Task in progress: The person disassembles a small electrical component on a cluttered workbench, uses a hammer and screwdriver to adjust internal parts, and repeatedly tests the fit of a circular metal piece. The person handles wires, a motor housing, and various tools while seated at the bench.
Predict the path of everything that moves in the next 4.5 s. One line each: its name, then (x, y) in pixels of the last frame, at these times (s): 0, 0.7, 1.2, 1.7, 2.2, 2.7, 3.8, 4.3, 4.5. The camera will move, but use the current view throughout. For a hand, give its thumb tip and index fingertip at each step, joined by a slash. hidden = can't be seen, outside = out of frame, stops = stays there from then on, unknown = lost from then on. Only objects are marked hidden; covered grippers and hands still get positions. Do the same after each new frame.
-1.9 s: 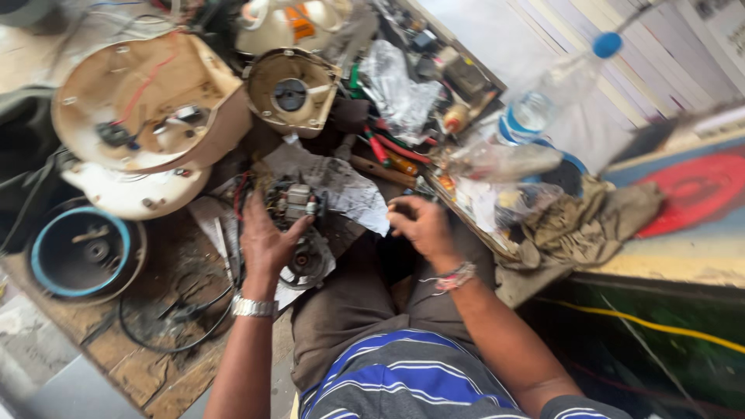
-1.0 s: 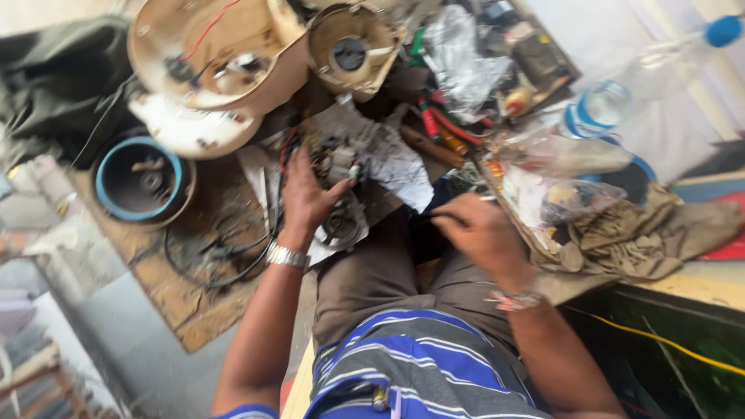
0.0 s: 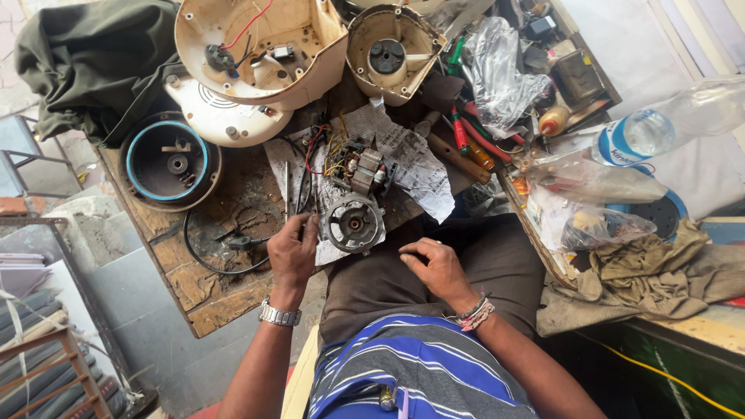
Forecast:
left hand: (316, 219)/(314, 221) (347, 224)/(319, 197) (336, 215)/(325, 203) (337, 215)/(327, 204) (335, 214)/(326, 203) (333, 214)/(321, 202) (369, 185)/(331, 143) stops
right hand: (403, 257)/(403, 251) (396, 265)/(397, 260) (366, 241)/(364, 230) (354, 229)/(353, 229) (355, 227)/(354, 229) (364, 233)/(363, 219) (397, 192)/(402, 183) (391, 193)/(396, 180) (390, 190)/(395, 182)

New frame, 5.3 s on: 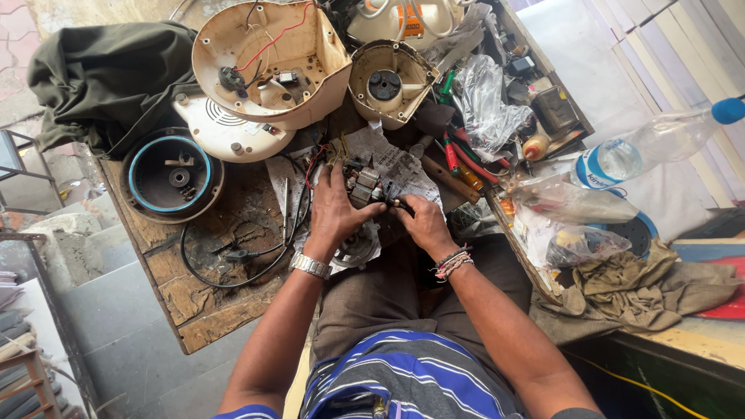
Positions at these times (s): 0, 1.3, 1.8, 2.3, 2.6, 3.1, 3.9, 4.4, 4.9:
small thin metal tool: (398, 204) (394, 201) (394, 202) (398, 203) (401, 204) (374, 236) (371, 254) stops
left hand: (383, 211)/(337, 160) (380, 216)/(335, 160) (386, 212)/(335, 161) (387, 207)/(332, 161) (386, 207)/(333, 161) (331, 214)/(309, 195) (368, 270)/(349, 241) (354, 250)/(348, 240) (350, 245)/(346, 245)
right hand: (392, 210)/(397, 201) (390, 205)/(396, 202) (391, 203)/(399, 203) (400, 203)/(404, 200) (400, 210)/(409, 200) (375, 244)/(375, 230) (372, 260)/(373, 240) stops

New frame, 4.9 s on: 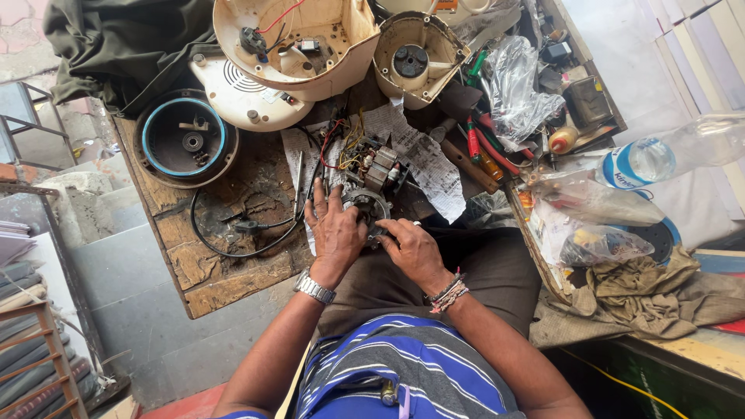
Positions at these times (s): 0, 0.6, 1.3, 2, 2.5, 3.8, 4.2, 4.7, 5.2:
crumpled stained paper sheet: (431, 169) (431, 169) (431, 169) (431, 169) (431, 169) (431, 169) (438, 171) (419, 185) (421, 164)
small thin metal tool: (377, 234) (376, 233) (374, 235) (371, 237) (425, 217) (418, 188) hidden hidden hidden
left hand: (359, 224)/(354, 223) (365, 230)/(364, 224) (378, 248)/(362, 220) (371, 251)/(361, 221) (372, 250)/(364, 213) (366, 257)/(364, 217) stops
right hand: (380, 239)/(379, 223) (379, 238)/(378, 223) (379, 238)/(378, 224) (378, 239)/(377, 224) (417, 219)/(419, 207) (426, 196)/(436, 178) (446, 193)/(463, 174) (423, 217)/(424, 201) (418, 146)/(422, 143)

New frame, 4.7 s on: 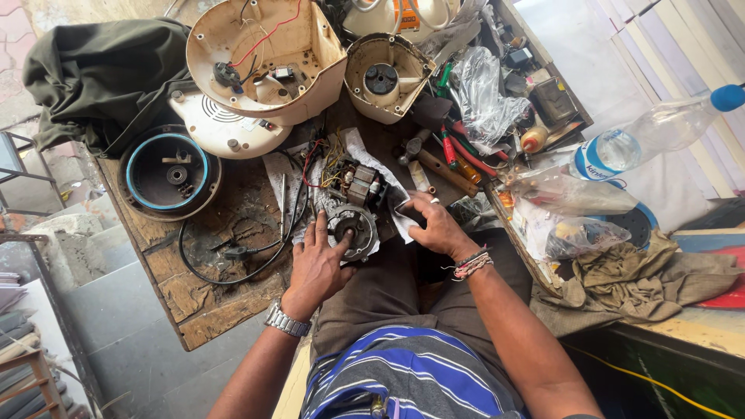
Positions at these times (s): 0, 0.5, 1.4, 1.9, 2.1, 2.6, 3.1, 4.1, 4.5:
small electric motor with wires: (360, 184) (360, 184) (360, 184) (353, 180) (352, 174) (339, 143) stops
round metal motor end bracket: (350, 232) (347, 234) (345, 233) (345, 233) (345, 233) (345, 233) (348, 231) (385, 194) (387, 186)
crumpled stained paper sheet: (393, 198) (393, 177) (393, 177) (393, 177) (393, 177) (393, 177) (387, 184) (378, 147) (378, 147)
left hand: (352, 274)/(351, 232) (356, 273)/(348, 232) (366, 215)/(310, 171) (365, 204)/(310, 143) (360, 196)/(307, 138) (350, 169)/(299, 123) (352, 261)/(338, 245) (391, 229)/(363, 185) (394, 225)/(386, 191)
right hand: (409, 226)/(408, 210) (397, 158)/(400, 154) (421, 197)/(415, 192) (387, 210)/(382, 206) (376, 206)/(372, 202) (408, 189)/(408, 181) (409, 218)/(413, 214) (400, 195)/(401, 187) (406, 195)/(407, 188)

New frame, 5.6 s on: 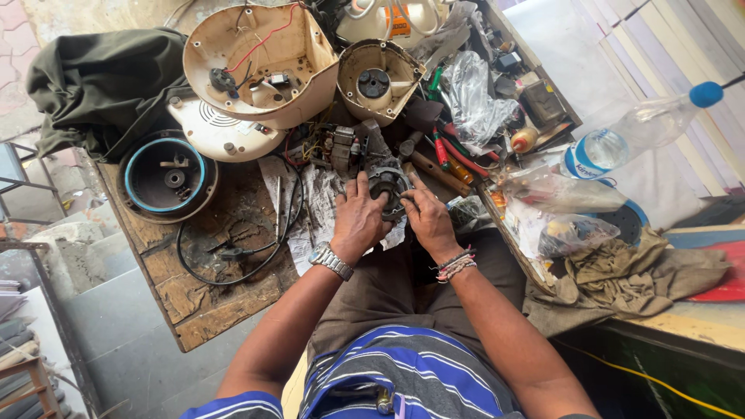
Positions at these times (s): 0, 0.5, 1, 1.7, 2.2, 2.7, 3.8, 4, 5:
left hand: (389, 227)/(385, 195) (389, 226)/(386, 195) (387, 227)/(385, 195) (393, 229)/(361, 189) stops
right hand: (403, 201)/(406, 196) (402, 202)/(405, 196) (401, 202)/(403, 196) (403, 198)/(404, 191) (397, 199)/(398, 191) (398, 207)/(399, 187) (394, 204)/(391, 191) (391, 204)/(389, 190) (417, 188)/(419, 180)

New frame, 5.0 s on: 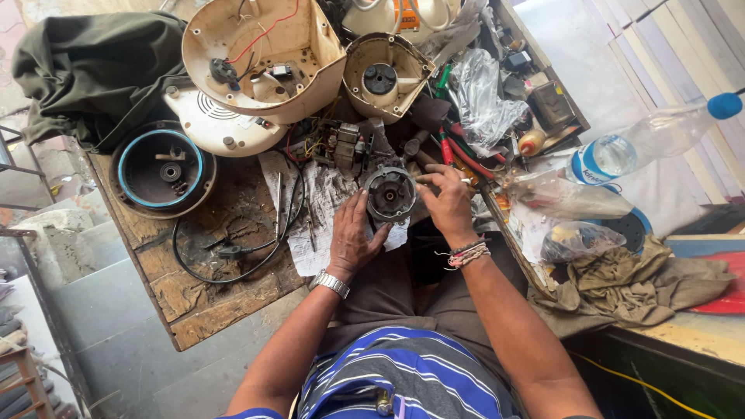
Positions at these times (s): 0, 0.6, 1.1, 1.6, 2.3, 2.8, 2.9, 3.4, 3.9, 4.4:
right hand: (418, 189)/(420, 180) (395, 205)/(392, 188) (410, 189)/(407, 179) (394, 204)/(398, 188) (394, 205)/(389, 190) (396, 205)/(389, 186) (393, 202)/(393, 184) (391, 204)/(392, 190) (426, 189)/(428, 179) (442, 205)/(445, 207)

